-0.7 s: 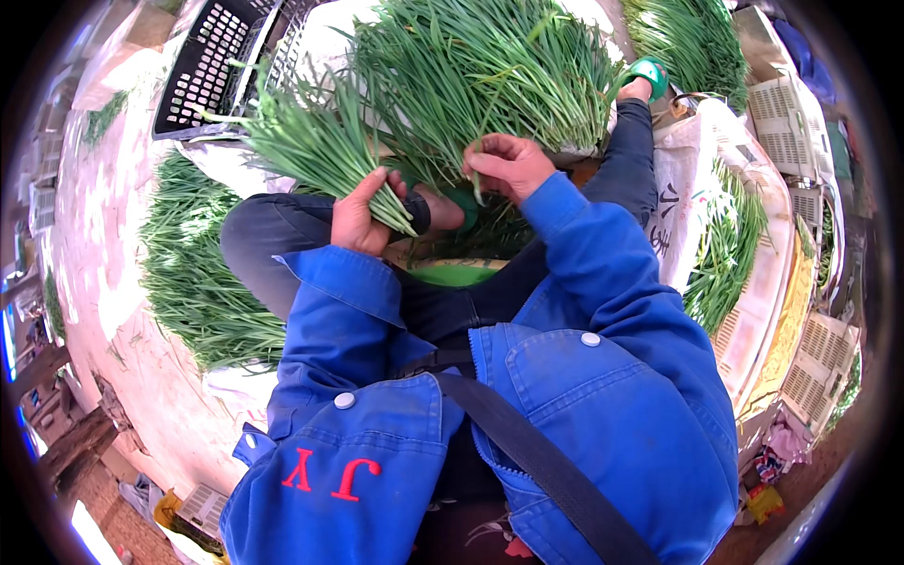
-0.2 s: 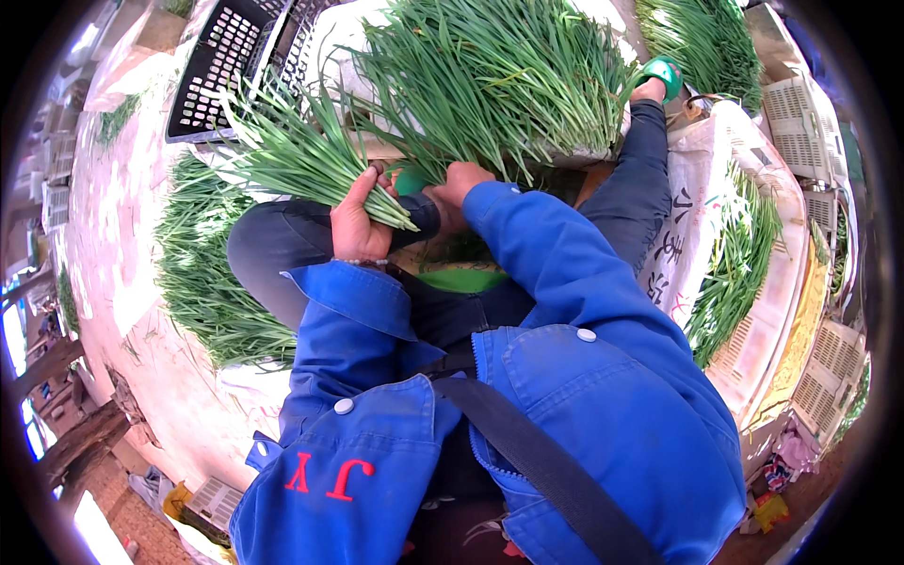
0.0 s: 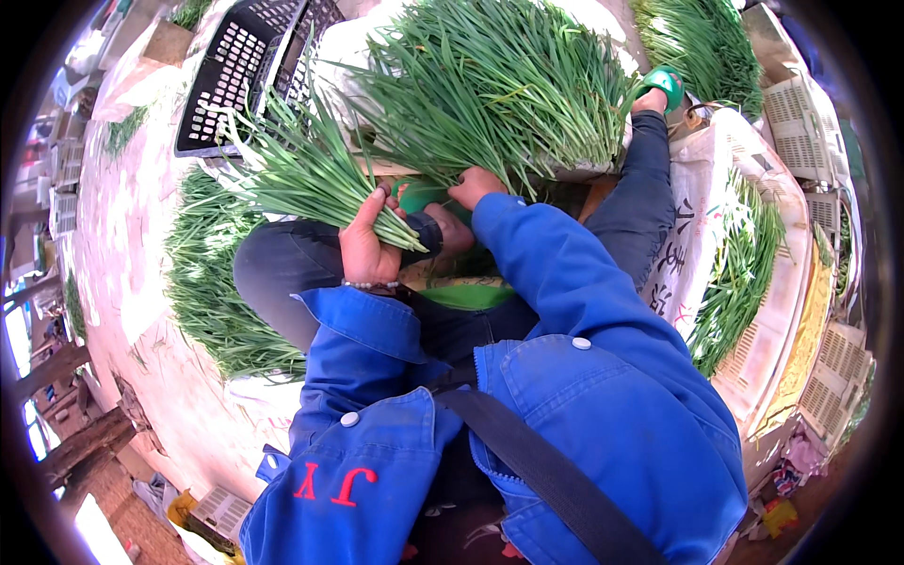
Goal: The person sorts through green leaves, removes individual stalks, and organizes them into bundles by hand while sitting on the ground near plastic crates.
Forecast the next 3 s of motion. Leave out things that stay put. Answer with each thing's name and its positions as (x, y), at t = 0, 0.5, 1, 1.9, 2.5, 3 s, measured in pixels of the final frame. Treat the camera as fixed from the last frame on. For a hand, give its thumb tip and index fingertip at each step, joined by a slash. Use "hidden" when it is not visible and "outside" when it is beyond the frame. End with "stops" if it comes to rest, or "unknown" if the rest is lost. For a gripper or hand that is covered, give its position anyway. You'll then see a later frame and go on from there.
bunch of green chives: (311, 178) (296, 163) (297, 140) (367, 163) (374, 153) (352, 159)
single chive stalk: hidden hidden hidden hidden (454, 132) (414, 139)
left hand: (378, 192)/(379, 185) (366, 178)/(369, 170) (377, 165)/(377, 160) (418, 177)/(427, 176) (418, 177)/(423, 171) (409, 172)/(413, 168)
right hand: (451, 191)/(461, 185) (465, 122)/(469, 126) (504, 115)/(504, 108) (451, 179)/(454, 175) (495, 154)/(500, 149) (456, 170)/(462, 176)

